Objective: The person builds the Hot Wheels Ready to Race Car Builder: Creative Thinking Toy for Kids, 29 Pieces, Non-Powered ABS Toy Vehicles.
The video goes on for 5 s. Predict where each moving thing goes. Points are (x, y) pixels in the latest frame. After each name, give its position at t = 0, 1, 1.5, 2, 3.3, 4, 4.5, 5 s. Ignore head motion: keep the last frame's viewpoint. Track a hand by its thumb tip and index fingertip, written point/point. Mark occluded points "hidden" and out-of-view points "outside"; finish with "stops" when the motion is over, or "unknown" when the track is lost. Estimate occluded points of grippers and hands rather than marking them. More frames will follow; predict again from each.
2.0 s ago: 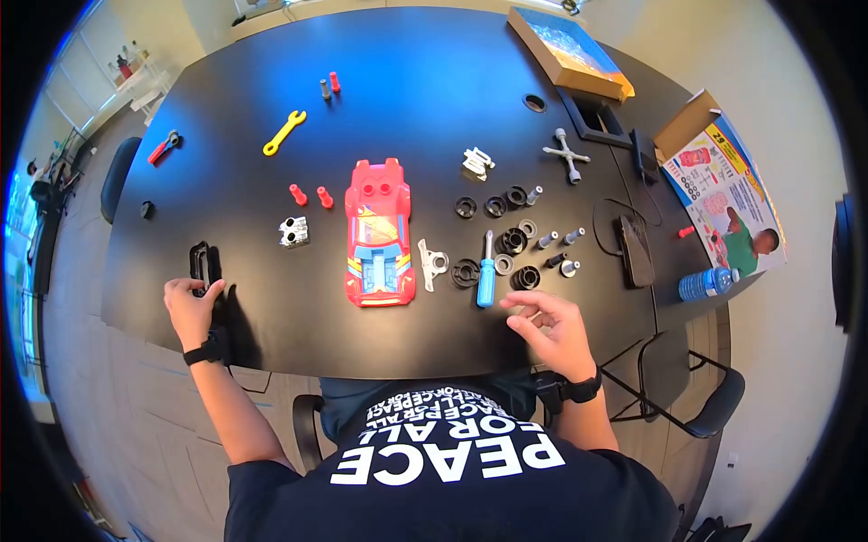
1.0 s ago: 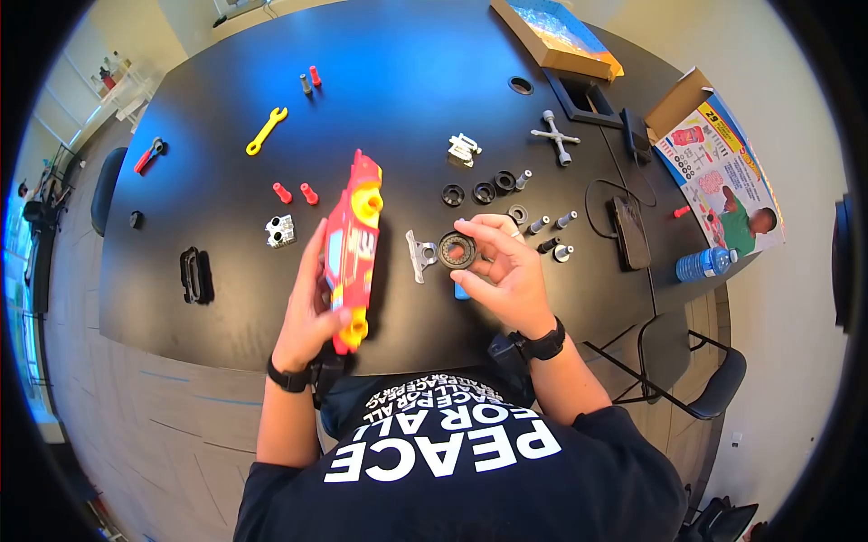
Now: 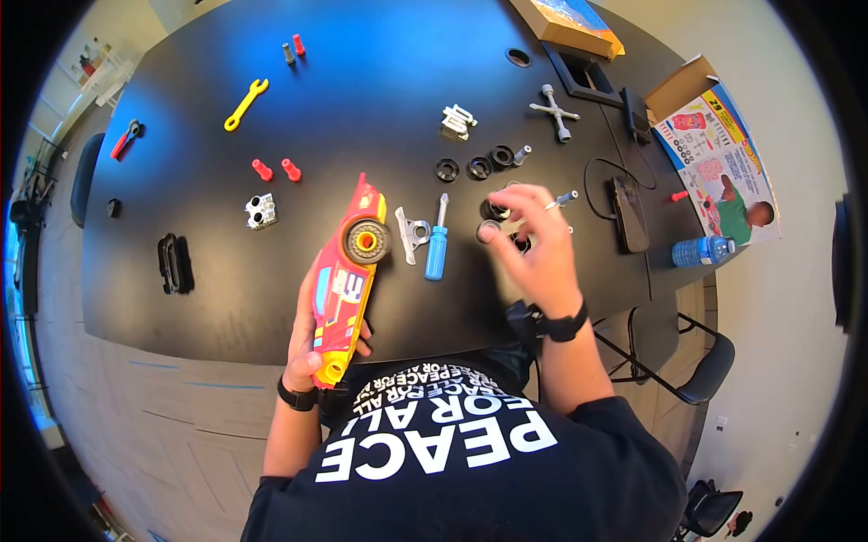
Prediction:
large black wheel: (366, 241) (383, 256) (385, 258) (380, 261) hidden hidden hidden hidden
black spoked wheel cover: (446, 169) (445, 183) (416, 224) (401, 265) (390, 261) (367, 240) (368, 209) (360, 213)
small black wheel: (521, 243) hidden hidden hidden hidden (517, 247) (385, 354) (373, 351)
left hand: (323, 352)/(329, 257) (319, 365)/(326, 253) (320, 365)/(329, 251) (318, 369)/(336, 256) (323, 368)/(330, 254) (322, 360)/(322, 256) (343, 353)/(325, 238) (364, 385)/(313, 247)
right hand: (484, 231)/(494, 193) (448, 199)/(434, 169) (423, 253)/(410, 204) (408, 291)/(401, 237) (412, 273)/(411, 227) (512, 257)/(519, 223) (396, 372)/(373, 307) (450, 284)/(456, 246)

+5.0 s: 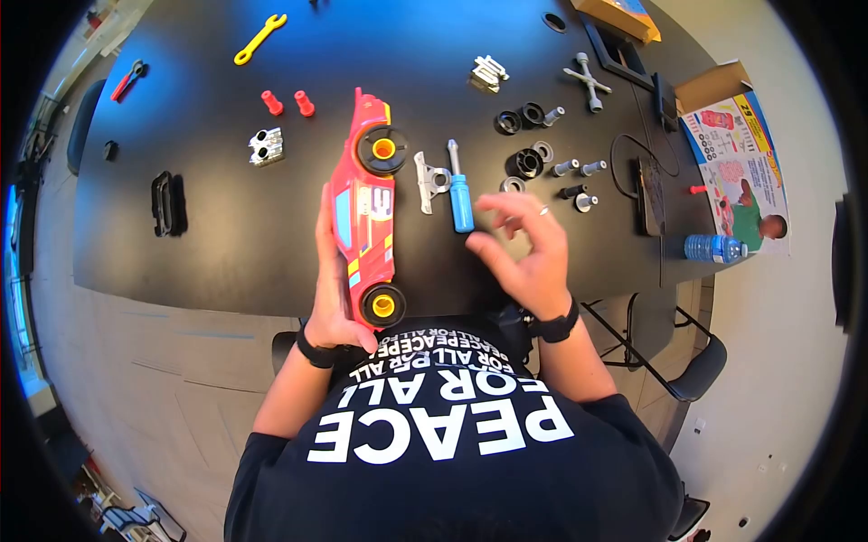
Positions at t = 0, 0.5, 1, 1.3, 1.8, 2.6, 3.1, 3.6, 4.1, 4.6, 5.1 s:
silver wheel rim ring: (513, 187) (513, 187) (519, 203) (512, 212) (515, 217) (391, 304) (398, 307) (411, 303) (408, 303) (377, 307) (380, 302)
left hand: (371, 344)/(322, 186) (387, 328)/(327, 190) (387, 328)/(337, 190) (384, 329)/(330, 190) (387, 328)/(332, 189) (384, 333)/(327, 179) (396, 334)/(318, 183) stops
right hand: (472, 239)/(485, 197) (505, 205)/(501, 181) (523, 193)/(525, 189) (525, 202)/(529, 180) (515, 236)/(513, 189) (373, 332)/(406, 278) (373, 337)/(410, 279) (406, 307)/(402, 277) (415, 297)/(409, 272) (390, 296)/(377, 276) (396, 314)/(380, 280)

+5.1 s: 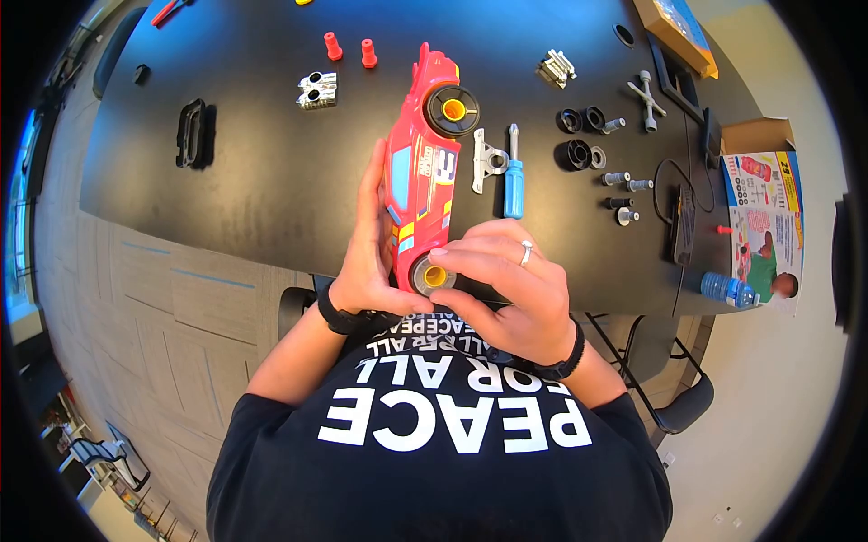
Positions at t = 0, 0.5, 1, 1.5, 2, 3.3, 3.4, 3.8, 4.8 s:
red toy car body: (425, 173) (418, 170) (420, 171) (452, 190) (441, 180) (436, 178) (438, 180) (437, 179) (450, 188)
black spoked wheel cover: (452, 110) (442, 109) (445, 111) (491, 142) (473, 130) (472, 123) (475, 124) (475, 124) (494, 138)
small black wheel: (429, 274) (423, 270) (425, 271) (440, 295) (431, 284) (432, 279) (433, 278) (432, 284) (436, 287)
silver wheel rim ring: (434, 275) (425, 274) (427, 275) (443, 298) (433, 288) (435, 282) (435, 282) (437, 287) (438, 290)
black toy screw: (618, 202) (618, 202) (612, 201) (547, 168) (481, 129) (478, 121) (482, 121) (482, 122) (500, 136)
gray toy screw: (616, 178) (616, 178) (616, 178) (616, 178) (616, 178) (611, 209) (529, 281) (448, 289) (444, 296)
blue toy screwdriver: (514, 176) (514, 176) (514, 176) (514, 176) (514, 176) (514, 176) (514, 176) (514, 176) (614, 142)
left hand: (438, 308)/(380, 132) (432, 303)/(378, 145) (433, 302)/(381, 145) (444, 324)/(403, 142) (431, 311)/(390, 146) (432, 307)/(390, 141) (436, 308)/(393, 139) (429, 323)/(400, 138) (433, 317)/(410, 142)
right hand: (443, 290)/(441, 252) (538, 230)/(546, 216) (594, 210)/(606, 192) (571, 173)/(540, 154) (614, 191)/(626, 181) (606, 218)/(612, 189) (509, 282)/(523, 260) (421, 310)/(444, 268) (664, 159)/(668, 142)

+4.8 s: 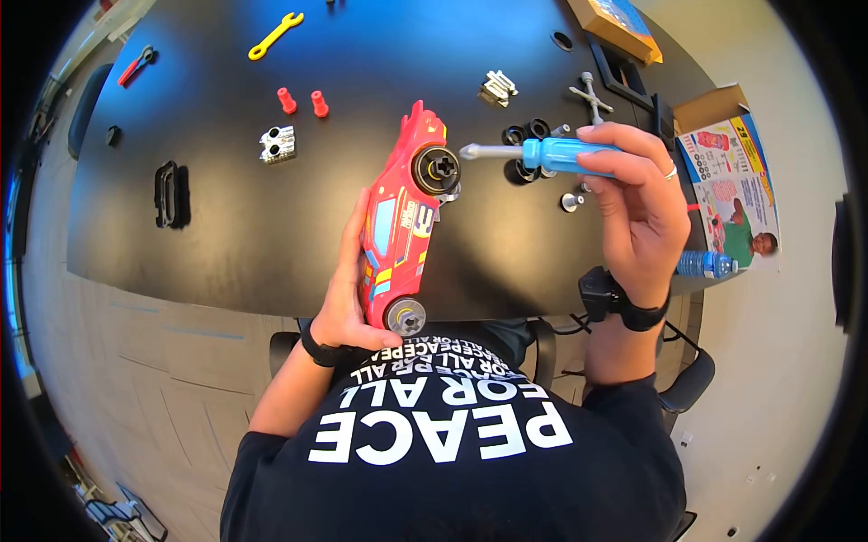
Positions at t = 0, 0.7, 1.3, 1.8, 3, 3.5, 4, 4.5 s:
red toy car body: (403, 224) (405, 222) (412, 231) (415, 232) (415, 232) (361, 201) (349, 195) (344, 196)
black spoked wheel cover: (435, 171) (437, 173) (449, 180) (455, 186) (453, 186) (379, 140) (374, 129) (371, 133)
small black wheel: (403, 314) (404, 315) (411, 323) (415, 326) (416, 326) (406, 284) stops
silver wheel rim ring: (406, 317) (407, 318) (415, 325) (417, 329) (419, 327) (410, 285) stops
black toy screw: (441, 168) (442, 171) (454, 179) (460, 187) (458, 184) (385, 139) (382, 130) (379, 132)
gray toy screw: (411, 321) (412, 321) (420, 330) (424, 332) (426, 333) (420, 290) (425, 279) (423, 284)
blue toy screwdriver: (542, 154) (500, 182) (512, 177) (509, 188) (513, 189) (467, 293) (491, 276) (493, 285)
left hand: (403, 342)/(364, 185) (408, 342)/(367, 187) (414, 344)/(371, 192) (417, 349)/(372, 193) (424, 350)/(374, 195) (422, 303)/(310, 185) (419, 293)/(298, 186) (420, 296)/(296, 191)
right hand: (594, 159)/(591, 143) (519, 215)/(496, 193) (518, 177)/(515, 123) (527, 208)/(524, 163) (535, 209)/(541, 188) (514, 311)/(499, 293) (497, 300)/(493, 240) (489, 299)/(487, 235)

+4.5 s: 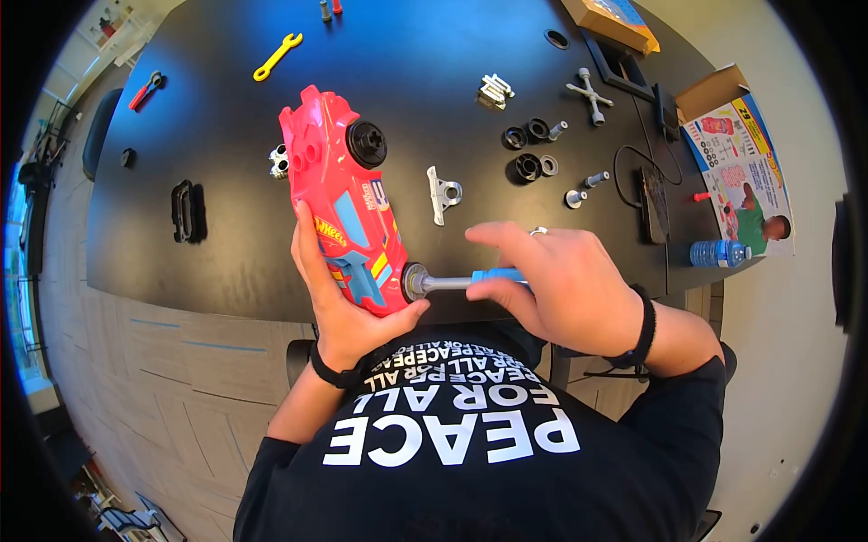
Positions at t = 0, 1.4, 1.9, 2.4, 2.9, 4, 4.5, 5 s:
red toy car body: (345, 203) (343, 203) (371, 220) (402, 252) (364, 212) (417, 216) (375, 201) (372, 209)
black spoked wheel cover: (366, 144) (368, 145) (340, 303) hidden hidden hidden hidden hidden
blue toy screwdriver: (486, 279) (490, 277) (491, 263) (553, 196) (542, 171) (479, 264) (541, 221) (534, 189)
large black wheel: (525, 168) (525, 168) (525, 168) (525, 168) (522, 167) (416, 260) (359, 253) (352, 261)
left hand: (422, 296)/(300, 201) (422, 303)/(298, 205) (401, 364)/(385, 250) (355, 314)/(323, 258) (347, 291)/(300, 254) (410, 288)/(367, 252) (378, 279)/(328, 249) (376, 301)/(320, 253)
right hand: (486, 295)/(479, 232) (482, 299)/(493, 272) (446, 294)/(449, 241) (509, 226)/(523, 162) (517, 188)/(516, 145) (418, 298)/(422, 216) (501, 217)/(517, 176) (522, 191)/(533, 159)

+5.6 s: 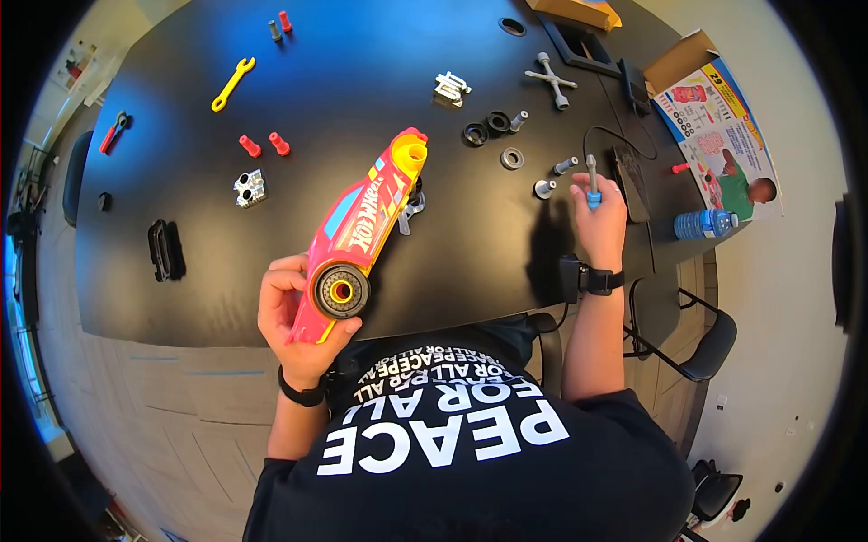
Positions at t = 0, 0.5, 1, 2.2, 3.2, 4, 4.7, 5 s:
blue toy screwdriver: (593, 190) (598, 178) (499, 190) (488, 131) (398, 271) (467, 226) (501, 249) (438, 274)
large black wheel: (340, 290) (339, 287) (351, 289) (345, 288) (359, 295) hidden hidden hidden
gray toy screw: (564, 165) (566, 172) (479, 172) (465, 182) (465, 182) (444, 219) (415, 273) (381, 299)
black spoked wheel cover: (473, 134) (473, 134) (473, 134) (478, 132) (361, 294) (361, 297) (349, 286) (371, 292)
left hand: (360, 318)/(307, 280) (363, 309)/(303, 283) (370, 306)/(315, 284) (361, 304)/(308, 284) (382, 307)/(332, 281) (375, 312)/(322, 286) (363, 301)/(306, 280) (379, 301)/(324, 287)
right hand: (569, 191)/(577, 175) (564, 171)/(561, 152) (474, 191)/(471, 178) (486, 136)/(481, 119) (386, 274)/(373, 264) (416, 241)/(406, 199) (444, 272)/(423, 257) (392, 296)/(385, 288)

